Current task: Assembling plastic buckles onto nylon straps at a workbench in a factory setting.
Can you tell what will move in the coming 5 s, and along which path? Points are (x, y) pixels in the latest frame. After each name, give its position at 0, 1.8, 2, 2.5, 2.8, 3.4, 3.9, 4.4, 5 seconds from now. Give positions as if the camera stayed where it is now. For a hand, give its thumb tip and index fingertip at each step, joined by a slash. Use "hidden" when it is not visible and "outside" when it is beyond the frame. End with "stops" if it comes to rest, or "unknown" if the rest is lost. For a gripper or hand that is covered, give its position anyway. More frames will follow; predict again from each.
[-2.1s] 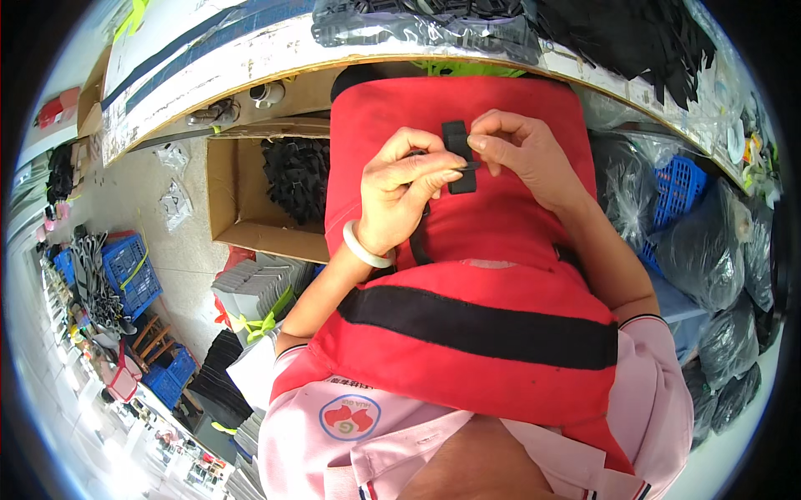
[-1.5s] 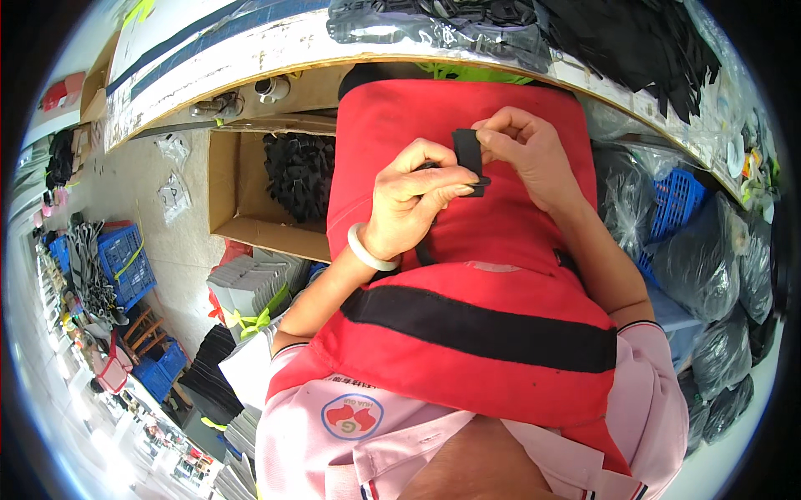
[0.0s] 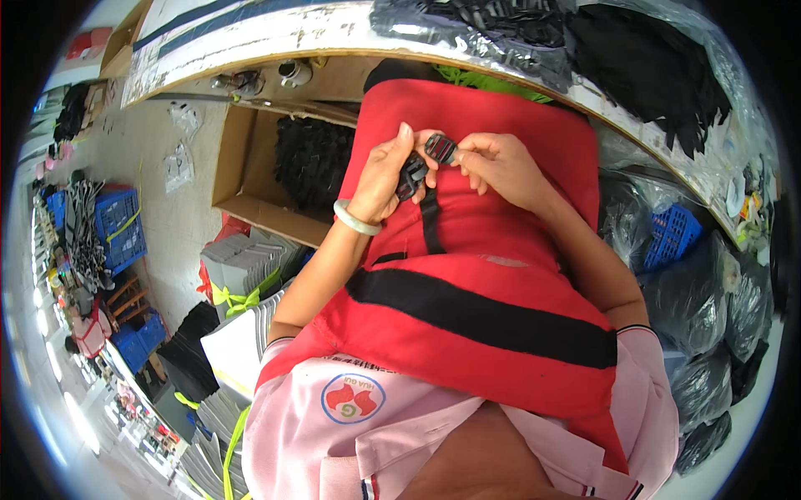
black plastic buckle: (441, 149) (471, 103) (472, 104) (471, 126) (467, 121) (475, 152) (467, 177) hidden hidden
black nylon strap: hidden (503, 163) (505, 157) (489, 145) (492, 119) (472, 147) (469, 149) hidden hidden
handful of black plastic buckles: (411, 177) (444, 145) (444, 142) (432, 159) (443, 157) (431, 162) (414, 175) (289, 177) (419, 161)
left hand: (424, 141)/(442, 145) (468, 121)/(474, 114) (470, 119)/(473, 108) (455, 126)/(466, 128) (457, 117)/(467, 120) (468, 159)/(475, 147) (449, 181)/(458, 172) (272, 159)/(290, 152) (422, 141)/(433, 138)
right hand: (458, 157)/(453, 168) (491, 125)/(483, 148) (498, 121)/(482, 136) (489, 122)/(472, 124) (497, 133)/(498, 140) (491, 135)/(486, 145) (474, 131)/(475, 130) (608, 95)/(606, 86) (651, 91)/(650, 82)

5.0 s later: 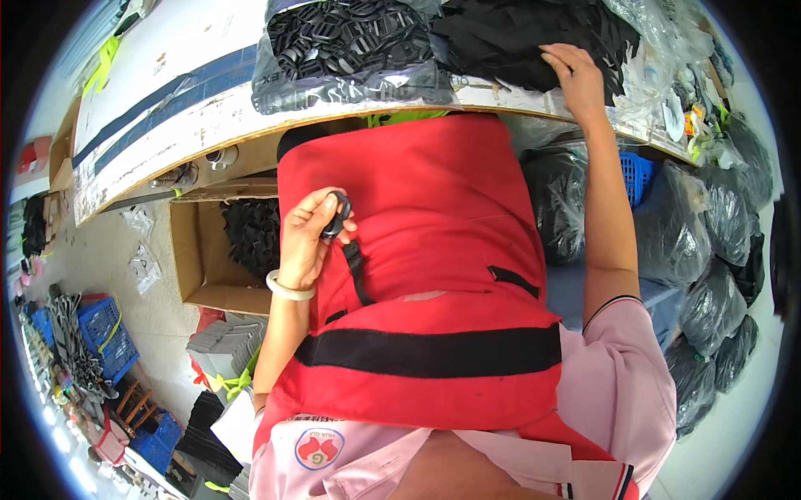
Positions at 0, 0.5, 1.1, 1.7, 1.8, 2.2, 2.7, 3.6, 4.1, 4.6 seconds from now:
black plastic buckle: hidden (386, 187) (370, 164) (379, 177) (377, 173) (379, 171) (379, 172) (384, 210) (379, 224) hidden
black nylon strap: hidden (424, 164) (434, 199) (420, 198) (410, 204) (394, 185) (395, 192) (383, 197) (373, 198) hidden
handful of black plastic buckles: (335, 217) (372, 208) (363, 207) (367, 219) (354, 218) (368, 206) (367, 201) (343, 229) (282, 250) (242, 265)
left hand: (332, 198)/(343, 191) (377, 172)/(388, 170) (375, 176)/(381, 169) (371, 184)/(378, 172) (362, 180)/(375, 176) (377, 174)/(385, 170) (373, 178)/(375, 167) (373, 213)/(380, 205) (360, 230)/(370, 223) (234, 248)/(234, 232)
right hand: (547, 57)/(545, 48) (430, 161)/(423, 144) (404, 162)/(404, 173) (393, 161)/(383, 166) (391, 167)/(383, 166) (400, 174)/(393, 168) (395, 179)/(401, 188) (395, 169)/(392, 174) (380, 186)/(377, 173) (502, 45)/(513, 35)

